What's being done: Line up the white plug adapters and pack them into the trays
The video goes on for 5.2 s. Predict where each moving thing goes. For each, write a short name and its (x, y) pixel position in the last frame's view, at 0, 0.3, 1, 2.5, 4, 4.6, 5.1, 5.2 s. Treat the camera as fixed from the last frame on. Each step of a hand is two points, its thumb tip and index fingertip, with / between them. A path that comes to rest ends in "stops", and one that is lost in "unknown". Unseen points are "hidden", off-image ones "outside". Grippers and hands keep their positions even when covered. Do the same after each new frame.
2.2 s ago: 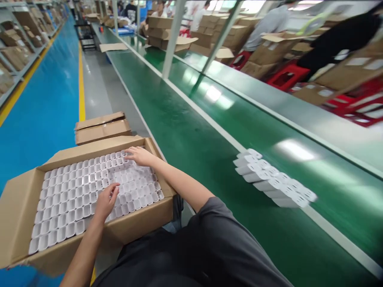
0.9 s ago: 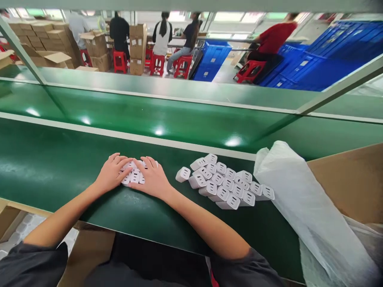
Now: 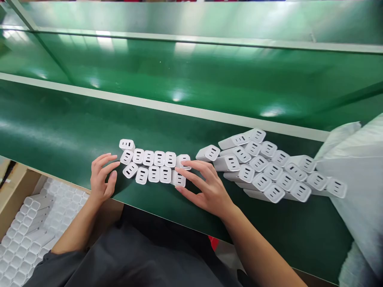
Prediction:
left hand: (114, 170)/(119, 163) (129, 174)/(127, 168) (120, 177)/(134, 177) (150, 155)/(151, 146) (156, 164)/(164, 161) (152, 163)/(159, 160) (148, 157)/(153, 153) (137, 142)/(142, 140)
right hand: (178, 182)/(174, 170) (177, 181)/(172, 169) (177, 186)/(170, 181) (191, 168)/(188, 154) (199, 165)/(179, 158) (171, 162)/(164, 154) (180, 159)/(179, 148) (180, 163)/(177, 153)

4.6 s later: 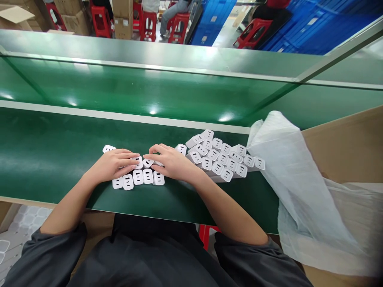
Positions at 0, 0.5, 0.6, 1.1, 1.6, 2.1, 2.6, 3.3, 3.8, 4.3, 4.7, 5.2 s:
white plug adapter: (109, 149) (109, 149) (108, 150) (107, 152) (96, 157) (96, 162) (96, 169) (108, 163) hidden hidden hidden hidden
white plug adapter: hidden hidden (118, 163) (118, 163) (118, 163) (118, 163) (118, 163) (119, 163) (119, 162) (119, 162) (119, 163) (110, 166)
white plug adapter: (163, 163) (162, 163) (161, 164) (154, 161) (154, 160) (154, 160) (154, 160) (155, 161) (155, 161) (156, 161) (155, 160) (146, 162)
left hand: (135, 167)/(141, 164) (130, 162)/(135, 159) (120, 150)/(124, 149) (110, 148)/(110, 150) (96, 158)/(105, 150) (96, 164)/(110, 156) (103, 165)/(115, 155) (124, 159)/(129, 152) (126, 158)/(130, 157) (127, 158)/(130, 156) (123, 152)/(128, 152) (120, 149)/(124, 149)
right hand: (151, 164)/(144, 158) (157, 160)/(155, 152) (158, 164)/(154, 157) (154, 163)/(148, 157) (155, 162)/(148, 157) (154, 163)/(148, 157) (155, 164)/(148, 156) (156, 162)/(149, 157) (159, 156)/(149, 156) (154, 162)/(149, 157) (150, 165)/(145, 161) (148, 171)/(141, 169)

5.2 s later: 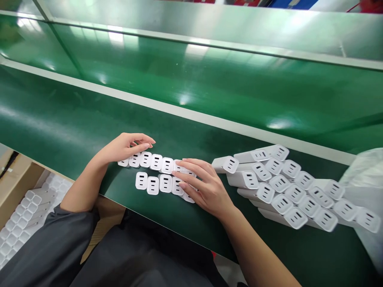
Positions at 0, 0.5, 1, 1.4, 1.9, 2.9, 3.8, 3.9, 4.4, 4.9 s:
white plug adapter: (123, 161) (123, 161) (124, 159) (124, 158) (127, 133) (128, 135) (133, 154) (130, 142) (146, 138) (218, 153)
left hand: (151, 145)/(154, 145) (141, 152)/(147, 147) (132, 173)/(149, 149) (123, 169)/(138, 149) (127, 138)/(132, 126) (127, 142)/(133, 131) (132, 162)/(138, 149) (134, 154)/(137, 139) (147, 152)/(145, 112) (147, 152)/(152, 136)
right hand: (181, 180)/(172, 175) (181, 180)/(173, 175) (181, 179)/(173, 174) (180, 179)/(173, 174) (180, 179)/(172, 174) (180, 179)/(172, 174) (180, 180)/(173, 173) (183, 181)/(176, 171) (151, 149)/(139, 135) (216, 153)/(213, 138)

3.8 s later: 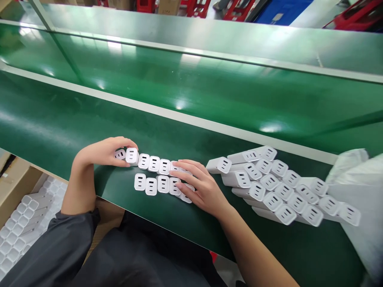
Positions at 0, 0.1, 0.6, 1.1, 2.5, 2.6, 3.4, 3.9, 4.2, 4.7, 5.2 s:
white plug adapter: (120, 154) (120, 154) (120, 154) hidden (141, 153) (141, 154) (149, 160) (143, 155) (143, 158) (145, 161) (144, 163)
white plug adapter: (132, 155) (130, 144) (145, 140) (212, 154) (216, 152) stops
white plug adapter: (144, 161) (144, 161) (144, 161) (144, 161) (146, 160) (146, 159) (148, 161) (150, 162) (149, 162) (154, 167) (154, 167)
white plug adapter: (154, 163) (154, 163) (154, 163) (154, 163) (154, 163) (154, 163) (159, 165) (165, 169) stops
white plug adapter: (175, 168) (175, 168) (175, 168) (175, 168) (175, 168) (175, 168) (175, 168) (181, 170) (182, 170) (187, 171) (187, 171)
white plug adapter: (181, 169) (181, 169) (181, 169) (181, 169) (181, 169) (181, 169) (181, 169) (191, 172) (192, 174) (200, 176) (200, 176)
left hand: (131, 163)/(137, 151) (133, 155)/(136, 141) (146, 153)/(144, 116) (146, 154)/(150, 138) (156, 156)/(157, 151) (157, 157)/(158, 152) (163, 161)/(162, 158) (156, 154)/(159, 152) (159, 147)/(161, 153) (158, 145)/(163, 152) (156, 153)/(162, 155)
right hand: (178, 180)/(171, 174) (180, 181)/(174, 172) (150, 150)/(138, 138) (211, 155)/(208, 141) (190, 201)/(190, 182) (188, 203)/(187, 182) (198, 191)/(192, 173) (183, 200)/(180, 172) (181, 201)/(178, 174) (188, 195)/(184, 174) (189, 192)/(184, 174)

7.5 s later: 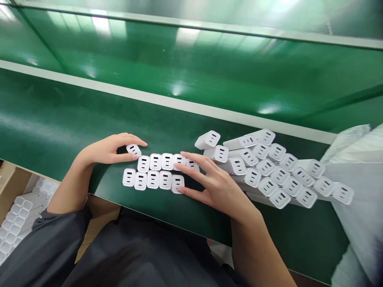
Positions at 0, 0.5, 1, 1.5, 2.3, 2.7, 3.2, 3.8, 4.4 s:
white plug adapter: (133, 150) (132, 160) hidden hidden hidden hidden hidden (114, 176) (78, 223)
white plug adapter: (144, 163) (143, 164) (143, 158) hidden hidden hidden hidden (114, 160) (72, 211)
white plug adapter: (156, 162) (156, 162) (154, 160) (155, 156) (152, 154) (153, 151) (138, 148) (113, 144) (62, 202)
white plug adapter: (168, 161) (168, 161) (168, 161) (168, 161) (168, 161) (166, 154) (163, 153) (108, 129) (39, 203)
left hand: (134, 156)/(146, 146) (147, 172)/(160, 155) (158, 168)/(160, 153) (160, 167)/(164, 148) (155, 154)/(156, 139) (164, 161)/(169, 143) (164, 161)/(163, 140) (90, 121)/(124, 136) (44, 210)/(73, 189)
right hand: (180, 183)/(174, 166) (180, 184)/(176, 166) (178, 185)/(174, 165) (169, 182)/(166, 160) (165, 178)/(161, 158) (172, 174)/(169, 151) (166, 173)/(165, 152) (157, 192)/(154, 161) (67, 219)/(42, 209)

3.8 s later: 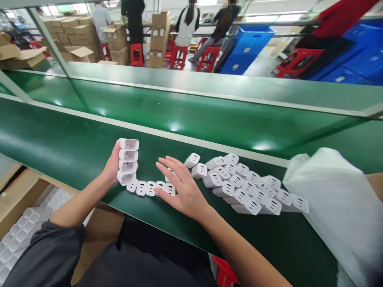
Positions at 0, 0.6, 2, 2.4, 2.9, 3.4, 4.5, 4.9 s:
white plug adapter: (126, 178) (91, 219) hidden hidden hidden hidden hidden hidden
white plug adapter: (127, 167) (89, 208) hidden hidden hidden hidden hidden hidden
white plug adapter: (128, 155) (81, 200) hidden hidden hidden hidden hidden hidden
white plug adapter: (129, 144) (67, 196) hidden hidden hidden hidden hidden hidden
white plug adapter: (132, 186) (132, 186) (132, 186) (132, 186) (137, 184) (142, 183) hidden hidden
white plug adapter: (141, 188) (141, 188) (141, 188) (141, 188) (151, 190) (150, 181) hidden hidden
white plug adapter: (151, 189) (151, 189) (151, 189) (151, 189) (160, 190) (158, 186) hidden hidden
left hand: (119, 139)/(136, 151) (67, 204)/(88, 194) (48, 234)/(49, 232) (117, 200)/(117, 180) (158, 201)/(157, 179) (151, 187)/(151, 175) (63, 260)/(71, 254) (63, 261)/(72, 252)
right hand: (157, 185)/(155, 161) (85, 212)/(70, 200) (80, 172)/(54, 173) (154, 186)/(147, 173) (165, 196)/(164, 186) (162, 200)/(162, 179) (61, 229)/(37, 246) (38, 247)/(34, 259)

